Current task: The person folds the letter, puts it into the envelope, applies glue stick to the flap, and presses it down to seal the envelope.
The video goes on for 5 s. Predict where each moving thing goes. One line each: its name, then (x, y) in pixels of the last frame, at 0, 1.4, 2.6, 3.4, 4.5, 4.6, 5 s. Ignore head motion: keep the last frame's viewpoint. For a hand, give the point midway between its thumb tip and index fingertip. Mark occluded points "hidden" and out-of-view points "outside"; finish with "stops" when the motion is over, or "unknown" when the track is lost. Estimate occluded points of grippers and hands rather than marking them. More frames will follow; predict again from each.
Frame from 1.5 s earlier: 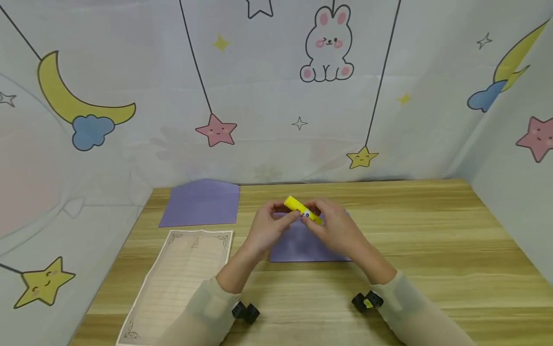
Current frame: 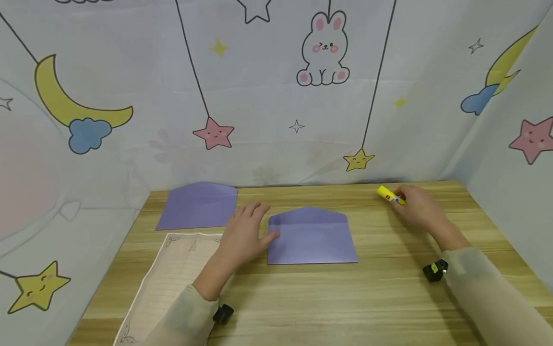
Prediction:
left hand: (270, 219) (269, 219) (274, 214) (273, 217) (280, 240) stops
right hand: (386, 198) (383, 194) (326, 213) (327, 214) (327, 229) (325, 230) (307, 235)

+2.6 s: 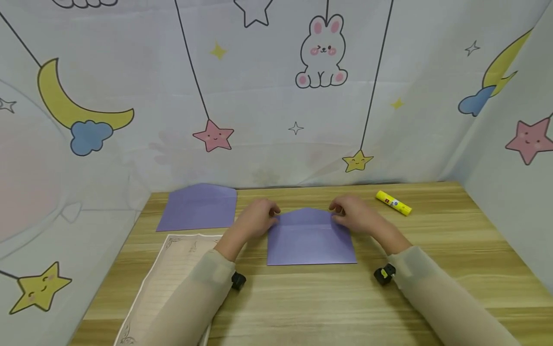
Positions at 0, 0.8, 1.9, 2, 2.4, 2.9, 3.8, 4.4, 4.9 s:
left hand: (274, 215) (273, 218) (280, 241) (280, 243) (280, 241) (281, 241) (305, 244) (301, 244) (301, 245)
right hand: (326, 213) (326, 215) (327, 230) (325, 231) (307, 236) (286, 234) (311, 240) (315, 242) (309, 244)

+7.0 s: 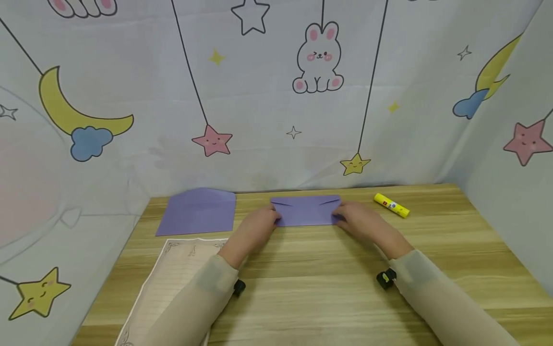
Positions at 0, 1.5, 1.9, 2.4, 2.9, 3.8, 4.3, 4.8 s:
cream letter paper with ornate border: (175, 285) (175, 285) (175, 285) (175, 285) (190, 287) (190, 288) (205, 277) (259, 240)
left hand: (273, 223) (251, 212) (208, 222) (174, 255) (172, 259) (172, 253) (179, 230) (221, 203)

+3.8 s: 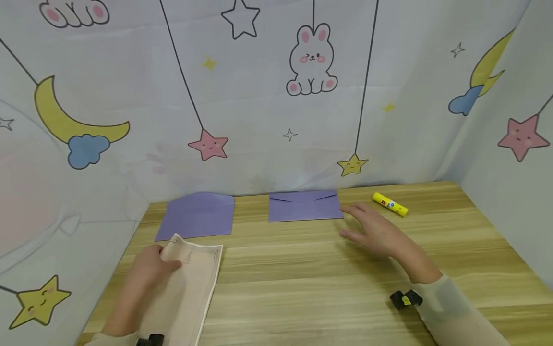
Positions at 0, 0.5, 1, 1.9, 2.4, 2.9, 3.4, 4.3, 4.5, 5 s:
cream letter paper with ornate border: (180, 293) (191, 282) (247, 243) (300, 230) (307, 221) (299, 216) (297, 213) (297, 220) (298, 225) (305, 240)
left hand: (171, 257) (177, 234) (218, 206) (268, 200) (274, 203) (273, 209) (271, 208) (267, 209) (267, 211) (272, 226)
right hand: (335, 219) (334, 218) (325, 213) (322, 206) (329, 199) (328, 194) (320, 206) stops

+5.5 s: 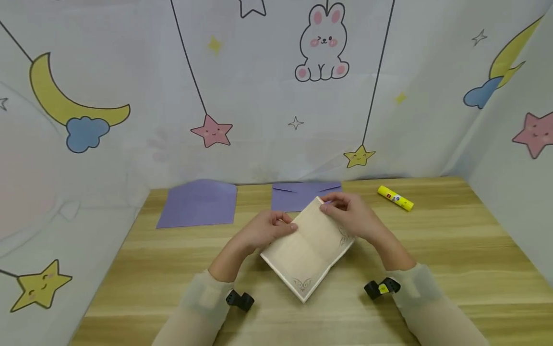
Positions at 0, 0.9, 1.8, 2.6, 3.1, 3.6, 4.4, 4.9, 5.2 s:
cream letter paper with ornate border: (309, 248) (307, 210) (299, 215) (310, 229) (320, 216) (310, 233) (289, 199) (300, 199) (307, 202)
left hand: (290, 227) (283, 212) (276, 201) (300, 216) (295, 219) (299, 216) (262, 189) (275, 204) (285, 210)
right hand: (315, 204) (326, 196) (321, 209) (303, 213) (317, 201) (302, 215) (321, 191) (304, 205) (314, 199)

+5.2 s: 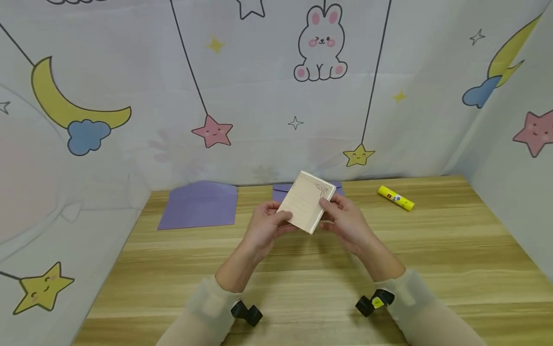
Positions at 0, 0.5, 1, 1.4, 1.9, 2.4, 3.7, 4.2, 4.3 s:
cream letter paper with ornate border: (307, 202) (312, 200) (329, 209) (337, 209) (339, 209) (338, 210) (334, 213) (330, 209) (328, 210)
purple envelope: (200, 207) (200, 207) (200, 207) (198, 205) (205, 213) (238, 241) (251, 248) (256, 234) (259, 230)
left hand: (285, 210) (276, 204) (224, 196) (192, 208) (193, 220) (221, 239) (223, 236) (226, 214) (229, 209)
right hand: (314, 199) (321, 197) (336, 199) (344, 198) (346, 199) (344, 199) (341, 202) (338, 200) (336, 200)

